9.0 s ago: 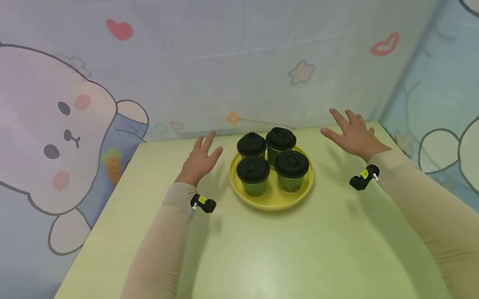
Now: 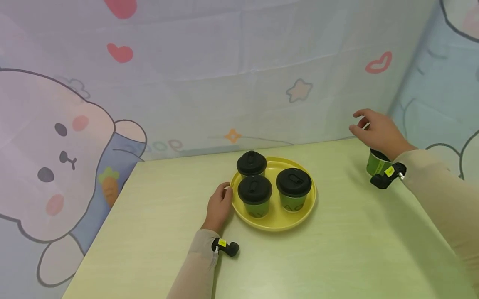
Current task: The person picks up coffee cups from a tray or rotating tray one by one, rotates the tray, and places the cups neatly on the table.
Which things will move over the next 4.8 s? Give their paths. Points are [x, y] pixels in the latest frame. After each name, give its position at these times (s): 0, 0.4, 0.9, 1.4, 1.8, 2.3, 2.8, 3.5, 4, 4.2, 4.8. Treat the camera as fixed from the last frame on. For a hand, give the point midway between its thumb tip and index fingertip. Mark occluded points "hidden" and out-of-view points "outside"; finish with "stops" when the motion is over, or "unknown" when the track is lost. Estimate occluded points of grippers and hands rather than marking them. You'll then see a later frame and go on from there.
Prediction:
left hand: [230, 183] [230, 183] [230, 183] [230, 183] [230, 183] [228, 173] [282, 196] [294, 216] [291, 217] [288, 219] [278, 223]
right hand: [342, 124] [322, 151] [312, 176] [308, 178] stops

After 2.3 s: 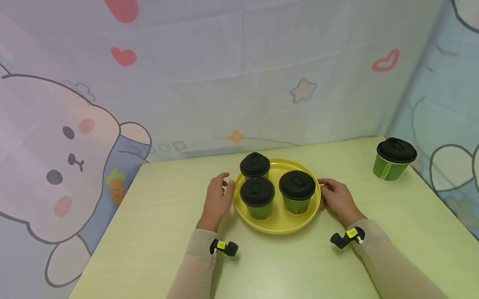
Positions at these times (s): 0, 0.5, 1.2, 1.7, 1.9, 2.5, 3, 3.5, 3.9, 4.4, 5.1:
green coffee cup with black lid: [255, 169] [255, 169] [255, 169] [256, 167] [257, 167] [261, 165] [264, 164] [266, 164] [268, 164] [270, 164] [274, 163]
left hand: [231, 175] [285, 199] [298, 218] [295, 220] [292, 221] [282, 225] [274, 226] [268, 225] [263, 224] [256, 222] [250, 219]

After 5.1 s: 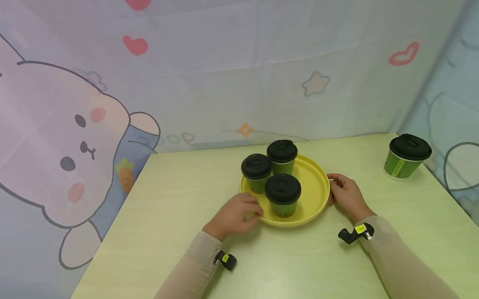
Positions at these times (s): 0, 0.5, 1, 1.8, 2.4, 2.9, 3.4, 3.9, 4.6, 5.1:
green coffee cup with black lid: [282, 158] [284, 158] [284, 158] [284, 158] [284, 158] [285, 158] [288, 159] [290, 160] [293, 160] [295, 161]
left hand: [258, 212] [255, 211] [266, 214] [308, 218] [308, 208] [303, 214] [298, 216] [295, 216] [288, 218] [283, 218]

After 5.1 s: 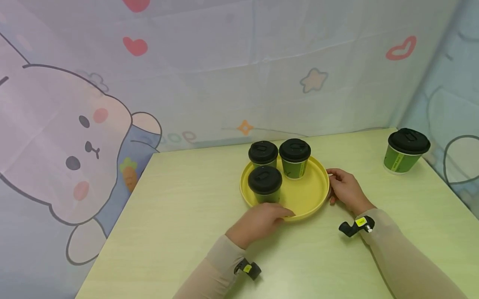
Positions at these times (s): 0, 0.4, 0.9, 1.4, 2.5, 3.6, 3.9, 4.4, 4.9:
left hand: [284, 213] [282, 213] [281, 213] [276, 214] [270, 212] [262, 209] [251, 200] [232, 173] [239, 175]

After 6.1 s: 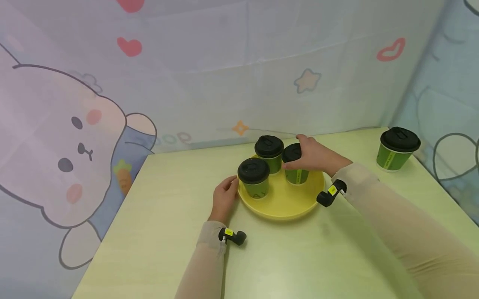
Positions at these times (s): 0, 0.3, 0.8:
green coffee cup with black lid: [297, 164] [298, 164] [308, 151]
right hand: [285, 150] [288, 155] [301, 141]

